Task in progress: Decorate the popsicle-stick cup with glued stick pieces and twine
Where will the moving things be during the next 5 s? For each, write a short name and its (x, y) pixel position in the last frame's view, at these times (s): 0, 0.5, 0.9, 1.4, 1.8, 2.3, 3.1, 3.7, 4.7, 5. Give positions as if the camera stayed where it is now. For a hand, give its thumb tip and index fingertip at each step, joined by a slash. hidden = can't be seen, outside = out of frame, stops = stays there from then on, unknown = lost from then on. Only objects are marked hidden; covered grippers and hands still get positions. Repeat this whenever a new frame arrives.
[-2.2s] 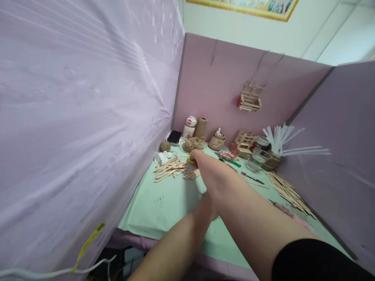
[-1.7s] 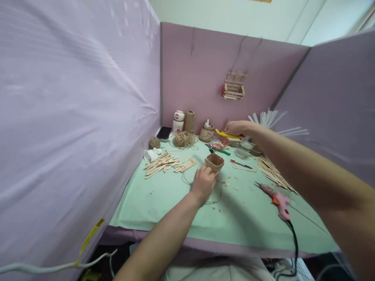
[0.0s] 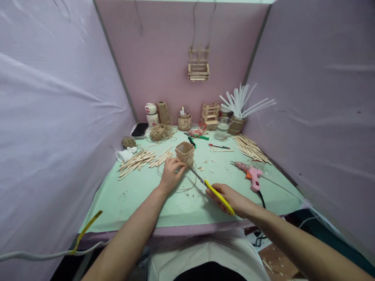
popsicle-stick cup: (185, 154) (185, 154) (185, 154) (185, 153) (172, 134) (181, 138) (181, 141) (182, 142) (185, 145) (186, 146)
scissors with yellow and red handles: (207, 185) (222, 167) stops
length of jute twine: (187, 189) (188, 189) (188, 190) (178, 197) stops
left hand: (186, 166)/(186, 167) (186, 166)/(186, 166) (177, 162)/(177, 159) (190, 164)/(179, 150) (174, 142)/(173, 138) unknown
right hand: (202, 191)/(214, 198) (225, 174)/(229, 175) (207, 167)/(206, 163) (196, 162)/(196, 161) (183, 167)/(181, 168) (178, 146)/(182, 146) (189, 148)/(189, 150) (189, 149)/(191, 151) (245, 174)/(253, 184) (249, 169)/(253, 180)

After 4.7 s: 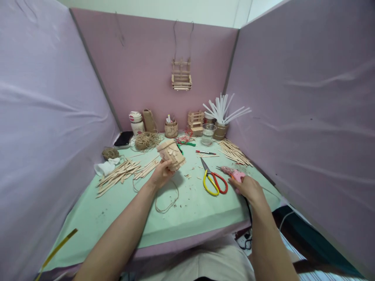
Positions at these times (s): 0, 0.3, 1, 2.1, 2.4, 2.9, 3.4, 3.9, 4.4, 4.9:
popsicle-stick cup: (171, 155) (172, 155) (175, 157) (176, 159) stops
pink hot glue gun: (236, 176) (235, 172) (212, 168) (202, 171) (201, 170) (201, 170) (201, 170) (201, 171) (228, 164) (231, 170)
left hand: (172, 160)/(173, 152) (174, 160)/(175, 152) (176, 163)/(178, 155) (180, 166)/(181, 157) (180, 166)/(182, 157) (180, 167)/(181, 157) (180, 166)/(181, 156) (181, 166)/(182, 157) (172, 158)/(181, 155) (174, 158)/(182, 156)
right hand: (230, 179)/(238, 188) (233, 174)/(238, 184) (206, 173)/(202, 175) (197, 176)/(195, 173) (197, 176)/(195, 173) (197, 175)/(195, 172) (197, 176)/(194, 172) (197, 176)/(195, 175) (223, 167)/(215, 171) unknown

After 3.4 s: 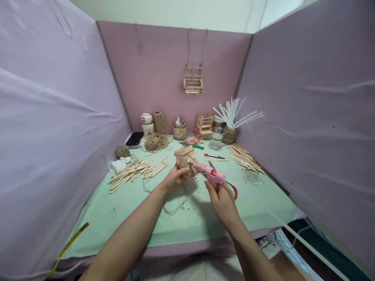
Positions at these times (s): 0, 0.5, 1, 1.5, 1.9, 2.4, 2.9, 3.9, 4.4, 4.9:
pink hot glue gun: (212, 173) (212, 174) (240, 169) (243, 175) (244, 179) (246, 182) stops
left hand: (190, 168)/(191, 158) (190, 168)/(191, 159) (182, 160)/(190, 157) (183, 160)/(191, 158) (187, 165)/(192, 161) stops
right hand: (207, 179)/(204, 174) (208, 179)/(204, 178) (234, 172)/(225, 176) unknown

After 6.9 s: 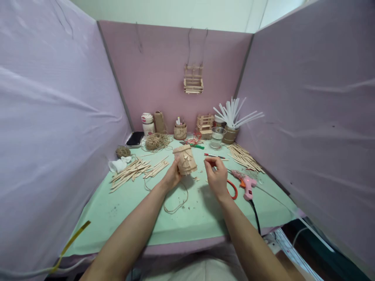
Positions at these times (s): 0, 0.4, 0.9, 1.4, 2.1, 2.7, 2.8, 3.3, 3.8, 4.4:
popsicle-stick cup: (185, 159) (182, 157) (168, 147) (134, 140) (164, 152) (175, 153) (175, 152) (178, 152) (174, 154) (156, 146)
left hand: (180, 156)/(188, 155) (185, 164)/(185, 153) (172, 156)/(172, 147) (137, 146)/(141, 139) (157, 165)/(168, 153) (170, 160)/(173, 151) (170, 159)/(172, 150) (176, 164)/(174, 149) (181, 164)/(172, 154) (146, 154)/(164, 147)
right hand: (205, 162)/(204, 163) (192, 170)/(196, 163) (188, 174)/(186, 175) (172, 169)/(171, 176) (179, 158)/(178, 152) (170, 167)/(175, 154) (170, 166)/(176, 153) (173, 164)/(185, 151) (172, 170)/(183, 151) (185, 166)/(183, 168)

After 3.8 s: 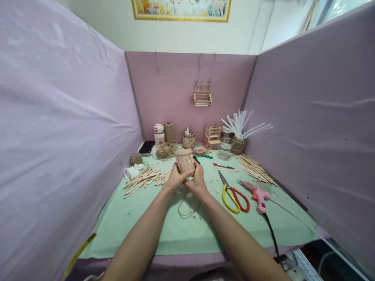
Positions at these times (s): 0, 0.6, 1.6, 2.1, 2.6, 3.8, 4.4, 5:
popsicle-stick cup: (185, 162) (169, 153) (163, 151) (173, 156) (190, 167) (190, 172) stops
length of jute twine: (187, 216) (187, 216) (184, 210) (153, 188) (153, 188) (164, 180) (164, 183) (178, 210)
left hand: (193, 171)/(183, 162) (162, 161)/(177, 155) (177, 160)/(157, 151) (187, 167)/(166, 152) unknown
right hand: (183, 177)/(193, 160) (196, 174)/(194, 176) (189, 191)/(189, 194) (185, 169)/(184, 163) (189, 163)/(195, 155) (209, 165)/(211, 163) (206, 170)/(206, 169) (183, 190)/(178, 185)

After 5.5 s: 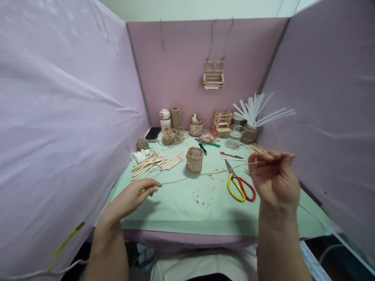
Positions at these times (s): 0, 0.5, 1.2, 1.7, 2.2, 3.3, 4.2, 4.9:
popsicle-stick cup: (195, 159) (194, 159) (192, 155) (191, 156) (193, 155) (197, 158) (201, 162) (220, 152)
length of jute twine: (202, 175) (183, 215) (183, 217) (182, 219) (182, 218) (182, 218) (182, 217) (159, 189)
left hand: (158, 192)/(162, 188) (196, 175)/(194, 152) (196, 163)/(198, 152) (191, 161)/(197, 153) (191, 161)/(197, 152) (196, 163)/(199, 152) (199, 166)/(204, 155) (223, 180)/(220, 180)
right hand: (285, 149)/(277, 155) (226, 162)/(223, 155) (205, 162)/(206, 161) (202, 163)/(202, 164) (202, 162)/(202, 164) (203, 163)/(208, 164) (203, 166)/(204, 157) (218, 155)/(225, 151)

